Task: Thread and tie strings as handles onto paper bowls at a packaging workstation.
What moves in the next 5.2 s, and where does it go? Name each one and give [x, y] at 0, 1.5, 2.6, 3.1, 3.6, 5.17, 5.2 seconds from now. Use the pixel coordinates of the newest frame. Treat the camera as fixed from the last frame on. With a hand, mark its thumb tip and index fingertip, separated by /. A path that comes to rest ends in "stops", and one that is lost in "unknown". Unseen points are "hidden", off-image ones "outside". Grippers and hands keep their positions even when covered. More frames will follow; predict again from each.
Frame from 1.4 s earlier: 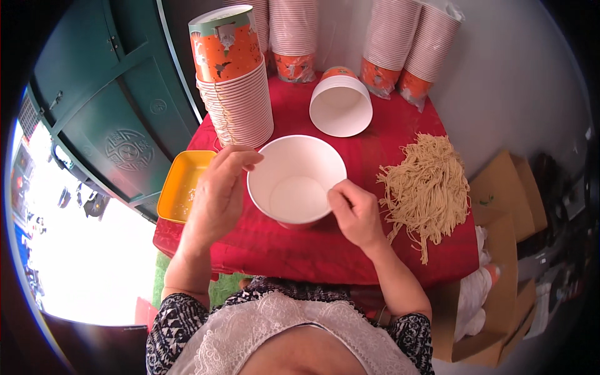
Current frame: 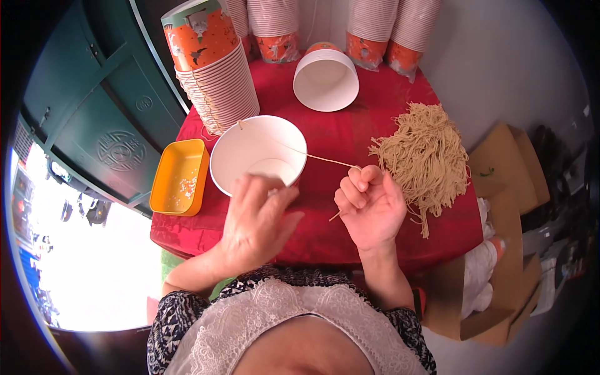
beige string: [326, 159] [308, 162] [306, 158] [306, 154] [297, 156] [293, 148] [293, 147]
left hand: [293, 217]/[291, 192] [253, 168]/[256, 166] [274, 194]/[276, 190] [283, 186]/[282, 192] [295, 181]/[292, 184] [290, 181]/[283, 181] [290, 181]/[283, 182]
right hand: [389, 172]/[370, 180] [294, 208]/[302, 215] [289, 200]/[294, 198] [297, 194]/[298, 190] [321, 178]/[318, 174] [301, 179]/[302, 174] [303, 176]/[304, 170]

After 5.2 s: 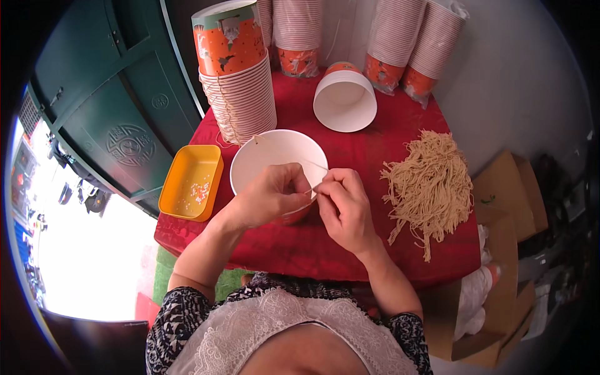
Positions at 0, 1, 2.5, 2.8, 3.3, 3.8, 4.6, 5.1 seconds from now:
orange paper bowl: [279, 172] [282, 170] [281, 169] [282, 169] [281, 168] [283, 168] [282, 168] [295, 167]
left hand: [308, 199]/[301, 199] [302, 196]/[301, 193] [294, 199]/[295, 193] [298, 211]/[298, 205] [297, 204]/[300, 198] [295, 201]/[300, 194] [297, 210]/[302, 202] [288, 211]/[291, 208]
right hand: [320, 194]/[322, 189] [315, 196]/[313, 187] [314, 199]/[317, 200] [309, 198]/[315, 200] [307, 206]/[310, 203] [307, 209]/[312, 206] [306, 208]/[310, 206] [313, 208]/[319, 207]

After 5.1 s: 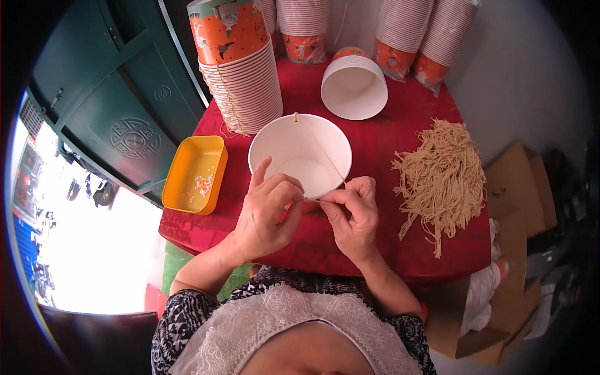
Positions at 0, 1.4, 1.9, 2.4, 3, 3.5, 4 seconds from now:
orange paper bowl: [300, 158] [303, 133] [262, 154] [281, 162] [270, 180] [238, 169] [122, 87]
beige string: [329, 159] [357, 140] [332, 191] [337, 202] [343, 217] [293, 233] [153, 130]
left hand: [293, 204]/[296, 202] [256, 196]/[242, 180] [221, 204]/[220, 199] [251, 233]/[240, 213] [241, 228]/[241, 214] [201, 216]/[196, 212] [92, 119]/[90, 120]
right hand: [320, 202]/[326, 200] [340, 180]/[347, 182] [308, 203]/[319, 209] [329, 203]/[336, 206] [323, 226]/[328, 228] [362, 194]/[354, 177] [363, 162]/[357, 160]

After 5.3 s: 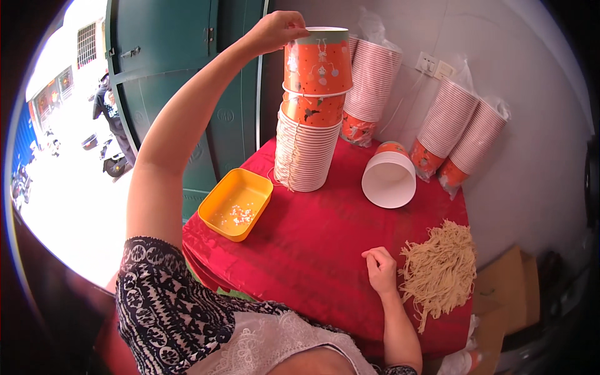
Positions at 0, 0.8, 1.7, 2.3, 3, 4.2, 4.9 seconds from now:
orange paper bowl: [318, 63] [319, 84] [317, 90] [322, 91] [317, 90] stops
beige string: [302, 97] [300, 115] [298, 120] [299, 124] [297, 125] hidden hidden
orange paper bowl: [389, 182] [389, 182] [389, 182] [389, 182] [389, 182] [383, 181] [369, 202]
left hand: [306, 32]/[300, 32] [320, 53]/[312, 53] [319, 64]/[310, 60] [309, 64]/[307, 63] [299, 72]/[306, 63] [376, 159]/[382, 156] [353, 210]/[343, 206]

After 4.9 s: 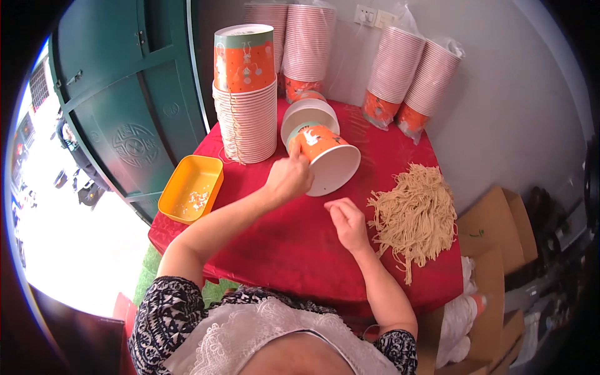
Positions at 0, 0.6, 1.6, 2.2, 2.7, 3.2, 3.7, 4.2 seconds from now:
orange paper bowl: [323, 159] [325, 185] [291, 192] [286, 193] stops
beige string: hidden hidden [406, 261] [400, 264] [362, 265] [358, 242] [341, 243] [342, 244]
left hand: [308, 170]/[298, 168] [311, 221]/[309, 209] [280, 222]/[279, 208] [259, 225]/[258, 225] [253, 234]/[261, 222] [270, 237]/[279, 225] [291, 256]/[284, 248] [284, 249]/[280, 244]
right hand: [332, 207]/[328, 205] [335, 208]/[336, 204] [413, 253]/[415, 251] [401, 271]/[405, 267] [360, 266]/[365, 265] [311, 248]/[313, 251] [292, 251]/[296, 249] [292, 250]/[294, 253]

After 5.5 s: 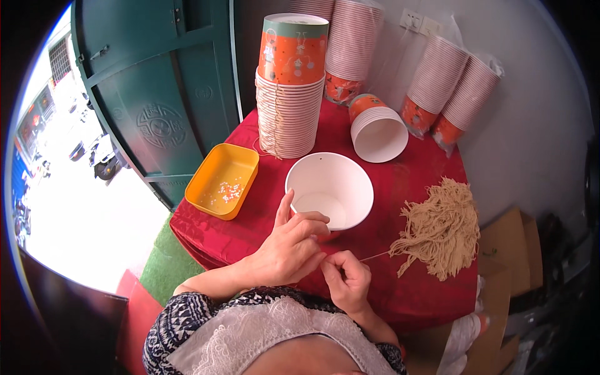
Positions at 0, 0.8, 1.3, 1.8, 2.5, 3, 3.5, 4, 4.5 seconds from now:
beige string: [374, 257] [382, 251] [383, 251] [384, 250] [383, 249] [379, 249] [369, 231] [370, 226] [373, 211]
left hand: [320, 254]/[311, 254] [303, 233]/[306, 228] [300, 229]/[307, 219] [308, 223]/[319, 215] [335, 227]/[332, 226] [345, 233]/[340, 232] [358, 231]/[354, 230] [361, 233]/[360, 227] [364, 224]/[361, 222]
right hand: [322, 261]/[327, 267] [343, 246]/[347, 254] [340, 243]/[346, 249] [339, 238]/[344, 244] [340, 234]/[343, 236] [340, 238]/[343, 240] [369, 238]/[368, 233] [369, 242]/[369, 243] [371, 233]/[371, 214]

